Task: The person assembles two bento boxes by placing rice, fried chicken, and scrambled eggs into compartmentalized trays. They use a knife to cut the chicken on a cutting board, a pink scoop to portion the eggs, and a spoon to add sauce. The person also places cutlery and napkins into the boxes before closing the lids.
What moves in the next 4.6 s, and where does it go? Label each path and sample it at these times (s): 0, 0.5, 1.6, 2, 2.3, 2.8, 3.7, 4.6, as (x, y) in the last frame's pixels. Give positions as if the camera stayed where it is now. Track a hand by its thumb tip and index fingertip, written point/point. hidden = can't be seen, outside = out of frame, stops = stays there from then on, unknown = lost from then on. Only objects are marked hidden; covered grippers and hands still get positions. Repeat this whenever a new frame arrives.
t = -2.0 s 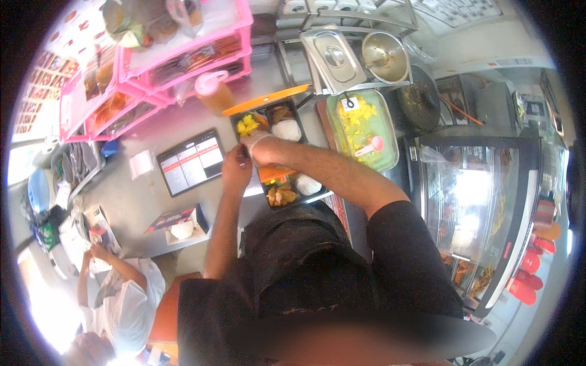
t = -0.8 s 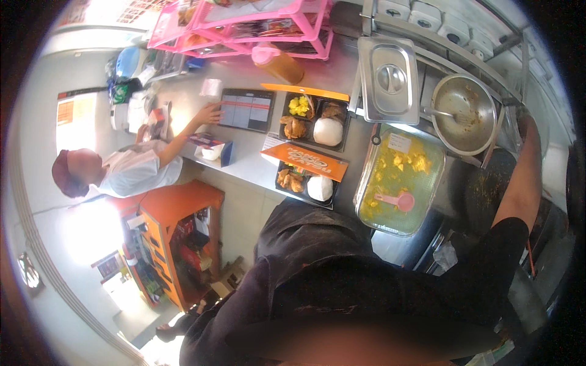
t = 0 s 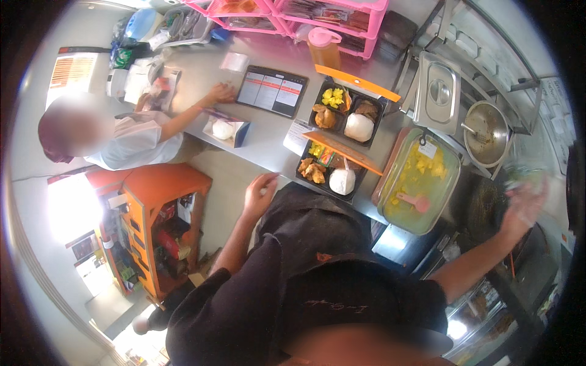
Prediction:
green sauce packet: (524, 176) (300, 203) (333, 171) (341, 172) (336, 178) (337, 171) (338, 166) (342, 167)
small bunch of green sauce packets: (524, 176) (298, 200) (289, 170) (278, 154) (278, 151) stops
left hand: (275, 182)/(276, 175) (302, 188)/(311, 182) (283, 178)/(288, 171) (277, 160)/(279, 145) (278, 156)/(280, 142) stops
right hand: (527, 184)/(539, 177) (307, 198)/(311, 194) (343, 172)/(344, 171) (353, 171)/(354, 167) (342, 180)/(347, 173) (334, 180)/(340, 170) (334, 175)/(339, 177) (336, 183)/(342, 185)

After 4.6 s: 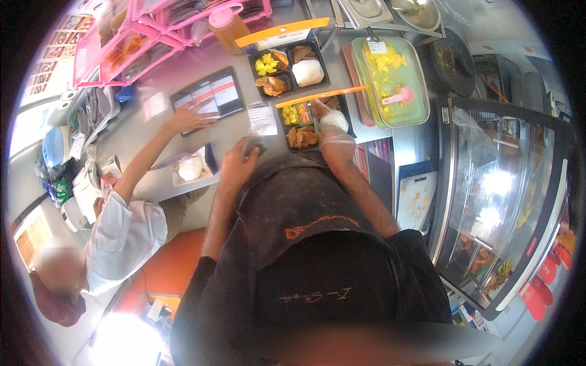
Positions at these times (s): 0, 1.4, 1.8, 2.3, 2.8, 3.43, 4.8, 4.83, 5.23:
small bunch of green sauce packets: (254, 145) (292, 80) (287, 83) (281, 88) (273, 94) (245, 119) (434, 77) (444, 68) (464, 35)
left hand: (257, 148)/(246, 137) (290, 94)/(293, 87) (290, 95)/(295, 91) (284, 97)/(285, 96) (260, 97)/(270, 87) (244, 126)/(248, 112) (275, 166)/(267, 143) (276, 167)/(268, 144) (304, 167)/(293, 150)
right hand: (322, 136)/(328, 133) (314, 86)/(313, 77) (312, 85)/(313, 77) (306, 74)/(306, 64) (298, 72)/(300, 66) (294, 77)/(300, 75) (430, 77)/(424, 84) (440, 68)/(433, 74) (473, 34)/(466, 32)

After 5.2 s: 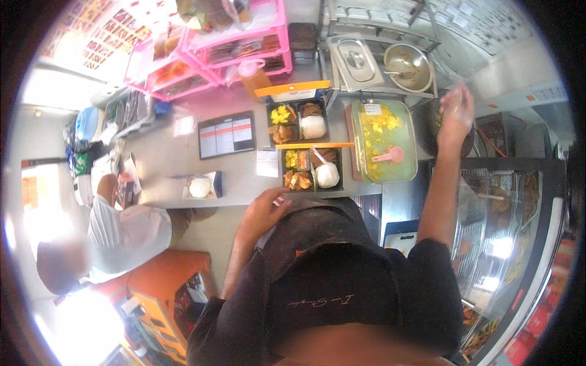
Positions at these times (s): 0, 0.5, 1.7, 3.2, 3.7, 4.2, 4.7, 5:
clear plastic glove: hidden (314, 179) (388, 290) (381, 277) (353, 261) (389, 162) (388, 155) (388, 155)
sliding glass door of the food warmer: (490, 288) (490, 288) (490, 288) (490, 288) (490, 288) (490, 288) (490, 288) (472, 306)
left hand: (291, 205)/(285, 190) (318, 206)/(311, 195) (351, 281)/(367, 263) (373, 288)/(372, 264) (350, 263)/(354, 242) (296, 232)/(297, 215) (289, 224)/(292, 208) (312, 238)/(318, 222)
right hand: (455, 89)/(452, 89) (310, 172)/(298, 155) (390, 290)/(394, 284) (381, 283)/(385, 280) (357, 266)/(364, 256) (388, 172)/(393, 163) (409, 216)/(423, 211) (472, 289)/(474, 291)

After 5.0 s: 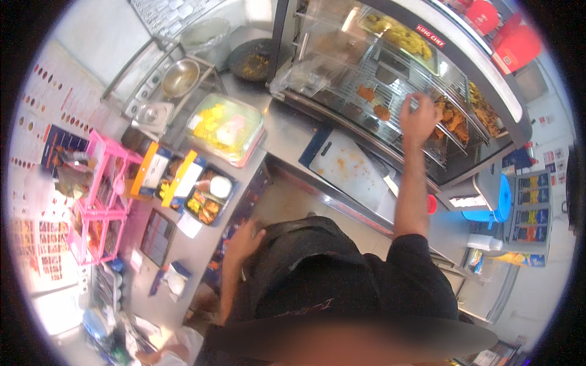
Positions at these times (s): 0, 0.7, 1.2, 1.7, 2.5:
sliding glass door of the food warmer: (417, 101) (419, 120) (429, 117) (376, 83) (351, 54)
left hand: (262, 233)/(255, 220) (289, 235)/(283, 229) (287, 271)/(285, 272) (270, 265)/(266, 264) (278, 289)/(277, 290)
right hand: (405, 98)/(410, 96) (446, 141)/(452, 136) (470, 150)/(474, 150) (340, 60)/(348, 40) (306, 38)/(326, 24)

